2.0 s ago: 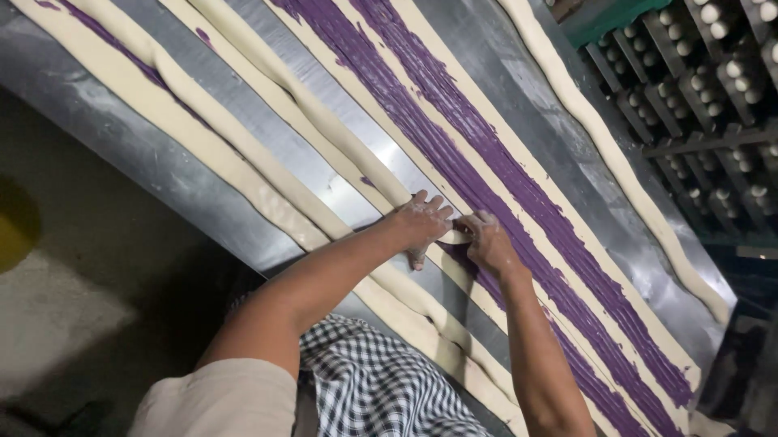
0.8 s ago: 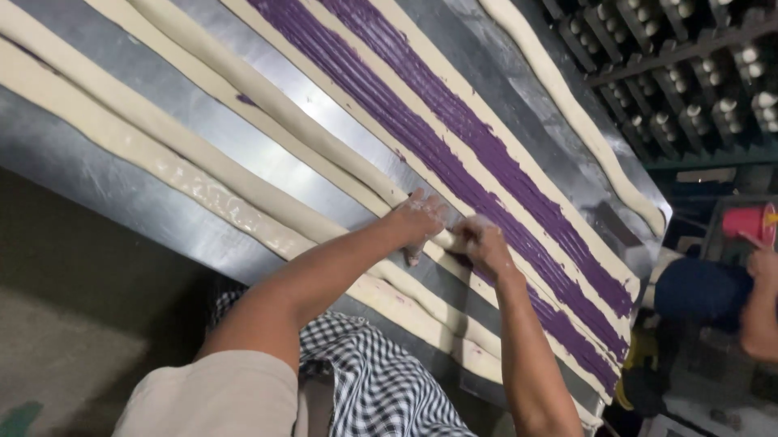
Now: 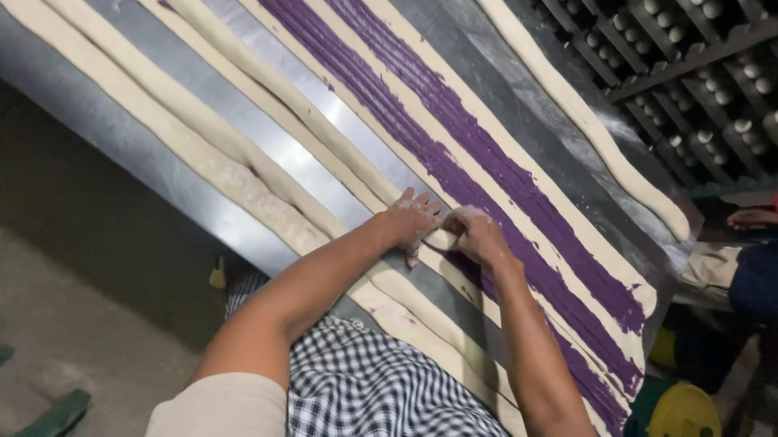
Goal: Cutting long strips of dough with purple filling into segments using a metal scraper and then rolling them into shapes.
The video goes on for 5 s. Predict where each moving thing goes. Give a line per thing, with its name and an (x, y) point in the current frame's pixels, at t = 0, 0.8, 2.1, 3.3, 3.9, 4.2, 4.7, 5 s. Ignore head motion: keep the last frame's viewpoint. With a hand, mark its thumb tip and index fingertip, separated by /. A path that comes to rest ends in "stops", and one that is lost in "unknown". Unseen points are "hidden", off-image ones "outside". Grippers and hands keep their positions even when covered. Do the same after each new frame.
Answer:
long dough strip with purple filling: (377, 188) (359, 182) (379, 199) (382, 205) (381, 223) (384, 229) (389, 241) (399, 241)
left hand: (408, 269)/(439, 230) (416, 269)/(446, 235) (427, 295)/(453, 253) (458, 289)/(471, 274) (475, 304)/(481, 300) (477, 337)/(490, 316) (501, 373)/(511, 360) (501, 376)/(498, 365)
right hand: (463, 237)/(450, 226) (470, 249)/(460, 237) (481, 262)/(472, 258) (505, 292)/(492, 283) (512, 307)/(500, 299) (519, 323)/(511, 317) (532, 373)/(520, 357) (526, 391)/(521, 372)

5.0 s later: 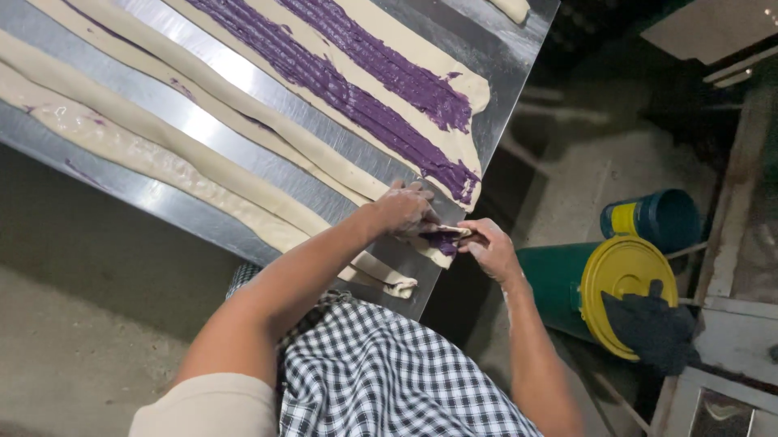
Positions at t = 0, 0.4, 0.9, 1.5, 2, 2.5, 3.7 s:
long dough strip with purple filling: (261, 121) (261, 122) (264, 120) (253, 114) outside stops
left hand: (433, 234)/(432, 227) (429, 238)/(430, 229) (423, 252)/(433, 235) (413, 262)/(414, 225) (65, 265)/(39, 248) outside outside
right hand: (470, 244)/(458, 226) (471, 240)/(465, 232) (468, 268)/(468, 250) (419, 262)/(432, 229) (410, 196)/(422, 178) unknown

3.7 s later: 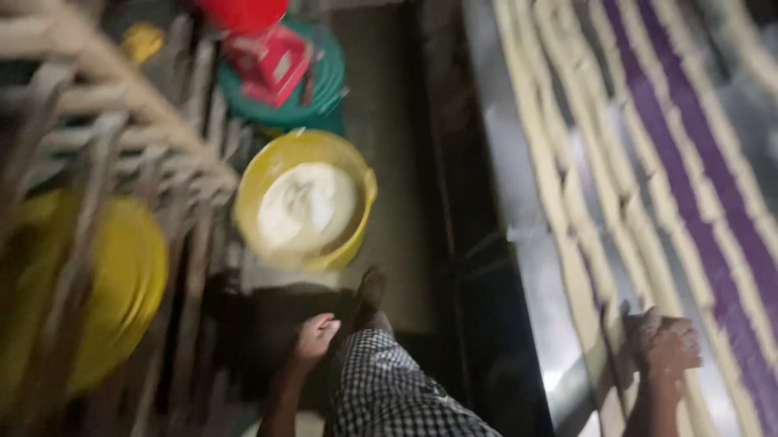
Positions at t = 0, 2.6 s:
left hand: (337, 325)/(334, 318) (244, 66)/(254, 60)
right hand: (653, 310)/(680, 327) outside

